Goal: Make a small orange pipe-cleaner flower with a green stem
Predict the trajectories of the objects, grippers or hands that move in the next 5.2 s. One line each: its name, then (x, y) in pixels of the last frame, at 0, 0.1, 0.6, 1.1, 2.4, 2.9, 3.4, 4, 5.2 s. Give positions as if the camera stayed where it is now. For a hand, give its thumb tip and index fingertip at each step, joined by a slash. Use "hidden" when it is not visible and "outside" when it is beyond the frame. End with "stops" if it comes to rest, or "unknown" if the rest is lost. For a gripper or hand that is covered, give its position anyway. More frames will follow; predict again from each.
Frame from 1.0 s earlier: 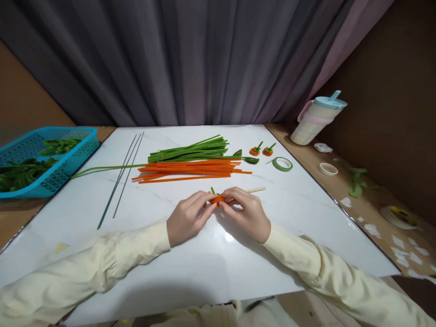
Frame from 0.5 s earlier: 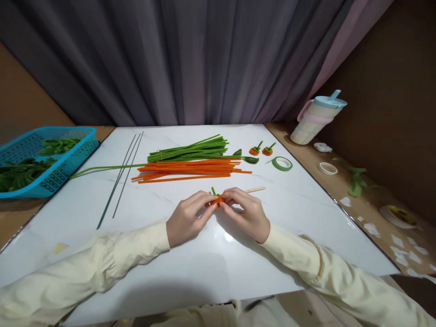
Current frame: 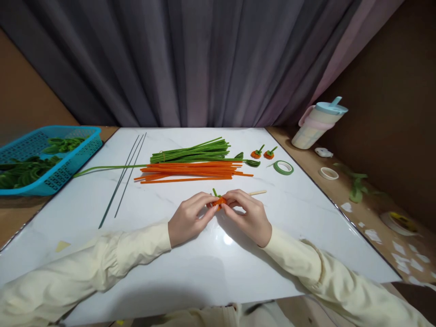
orange pipe-cleaner flower with green stem: (219, 202) (219, 202) (219, 202) (220, 204) (220, 211) (219, 205) (220, 209) (219, 206) (213, 221)
left hand: (216, 208)/(222, 201) (216, 208)/(222, 201) (216, 208)/(222, 202) (215, 210)/(219, 212) (218, 215)/(222, 209) (219, 212)/(220, 201) (218, 212)/(220, 206) (219, 206)/(220, 201) (207, 194)/(214, 194)
right hand: (226, 203)/(223, 201) (226, 203)/(222, 201) (227, 204)/(221, 202) (227, 206)/(221, 206) (224, 210)/(223, 208) (225, 215)/(219, 196) (225, 214)/(218, 202) (227, 213)/(220, 202) (227, 211)/(219, 208)

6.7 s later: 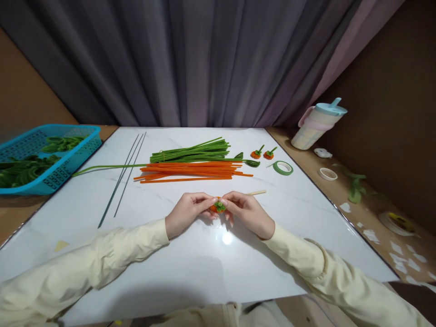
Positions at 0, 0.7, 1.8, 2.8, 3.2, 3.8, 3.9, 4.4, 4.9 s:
orange pipe-cleaner flower with green stem: (218, 207) (216, 213) (214, 215) (216, 215) (216, 216) (215, 214) (216, 213) (218, 209) (220, 212)
left hand: (220, 200)/(220, 205) (212, 217)/(216, 211) (209, 220)/(214, 217) (213, 217)/(217, 217) (212, 217)/(217, 220) (212, 225)/(220, 209) (212, 223)/(220, 209) (212, 210)/(219, 205) (215, 209)/(217, 207)
right hand: (220, 198)/(221, 205) (222, 217)/(220, 215) (226, 224)/(223, 226) (217, 220)/(221, 214) (215, 222)/(222, 214) (215, 222)/(221, 213) (216, 220)/(221, 213) (218, 220)/(220, 199) (219, 222)/(216, 204)

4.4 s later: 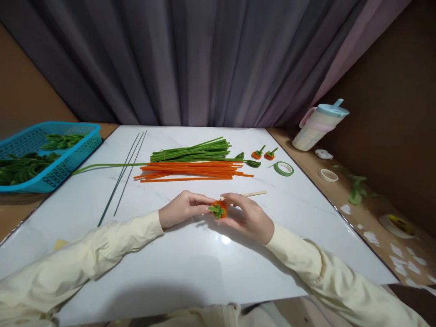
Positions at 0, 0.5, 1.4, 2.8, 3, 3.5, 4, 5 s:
orange pipe-cleaner flower with green stem: (219, 210) (221, 212) (220, 218) (220, 220) (221, 220) (223, 212) stops
left hand: (213, 210)/(220, 205) (216, 209)/(218, 207) (216, 211)/(220, 221) (216, 215)/(216, 219) (219, 220)/(220, 214) (215, 211)/(222, 211) (213, 210)/(218, 209) (218, 209)/(216, 209)
right hand: (219, 220)/(221, 200) (220, 222)/(217, 204) (227, 224)/(216, 208) (226, 227)/(214, 210) (225, 226)/(216, 210) (227, 218)/(219, 203) stops

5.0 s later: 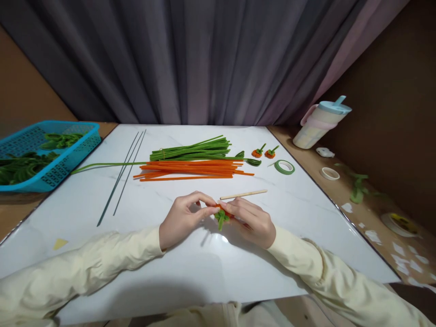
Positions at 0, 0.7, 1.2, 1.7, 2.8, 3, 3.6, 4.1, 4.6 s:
orange pipe-cleaner flower with green stem: (222, 213) (222, 213) (222, 215) (219, 227) (222, 222) (226, 212) (218, 206) stops
left hand: (217, 208)/(216, 208) (218, 208)/(219, 209) (220, 208)/(218, 211) (219, 226)/(222, 223) (223, 213)/(222, 216) (217, 203)/(226, 208) (214, 199)/(220, 196) (216, 201)/(218, 197) (219, 204)/(217, 198)
right hand: (227, 219)/(219, 203) (227, 218)/(219, 202) (228, 219)/(218, 205) (228, 227)/(214, 218) (228, 222)/(217, 211) (235, 214)/(223, 205) (229, 214)/(215, 197) (227, 211)/(220, 193) (220, 214)/(215, 191)

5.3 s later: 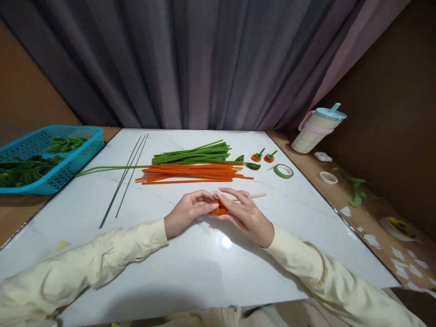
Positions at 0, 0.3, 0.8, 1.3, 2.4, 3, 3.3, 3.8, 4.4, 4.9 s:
orange pipe-cleaner flower with green stem: (219, 208) (220, 208) (216, 205) (218, 211) (216, 210) (271, 162) (273, 165) (255, 197) (253, 192) (241, 167)
left hand: (218, 205)/(218, 202) (218, 205)/(218, 202) (217, 206)/(215, 197) (221, 204)/(226, 205) (223, 202)/(222, 202) (219, 198)/(221, 209) (232, 211)/(229, 201) (265, 212)/(269, 181) (261, 209)/(265, 186) (254, 176)/(250, 180)
right hand: (222, 215)/(216, 192) (223, 215)/(217, 194) (228, 210)/(221, 200) (226, 211)/(222, 208) (223, 210)/(219, 205) (274, 152)/(278, 158) (278, 155)/(282, 160) (285, 187)/(277, 198) (279, 174)/(277, 182) (250, 145)/(236, 149)

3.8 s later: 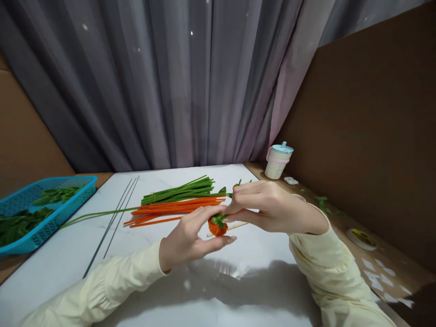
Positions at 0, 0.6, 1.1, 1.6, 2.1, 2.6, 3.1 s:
orange pipe-cleaner flower with green stem: (218, 224) (216, 221) (209, 202) (205, 197) (207, 197) (204, 213) (216, 188)
left hand: (230, 236)/(231, 211) (225, 234)/(228, 214) (217, 208)/(217, 211) (207, 187)/(219, 207) (201, 193)/(206, 208) (202, 217)/(193, 219) (196, 188)/(199, 199)
right hand: (229, 214)/(229, 223) (225, 206)/(229, 211) (212, 186)/(207, 188) (210, 204)/(204, 195) (210, 210)/(202, 193) (206, 230)/(193, 209) (218, 197)/(209, 184)

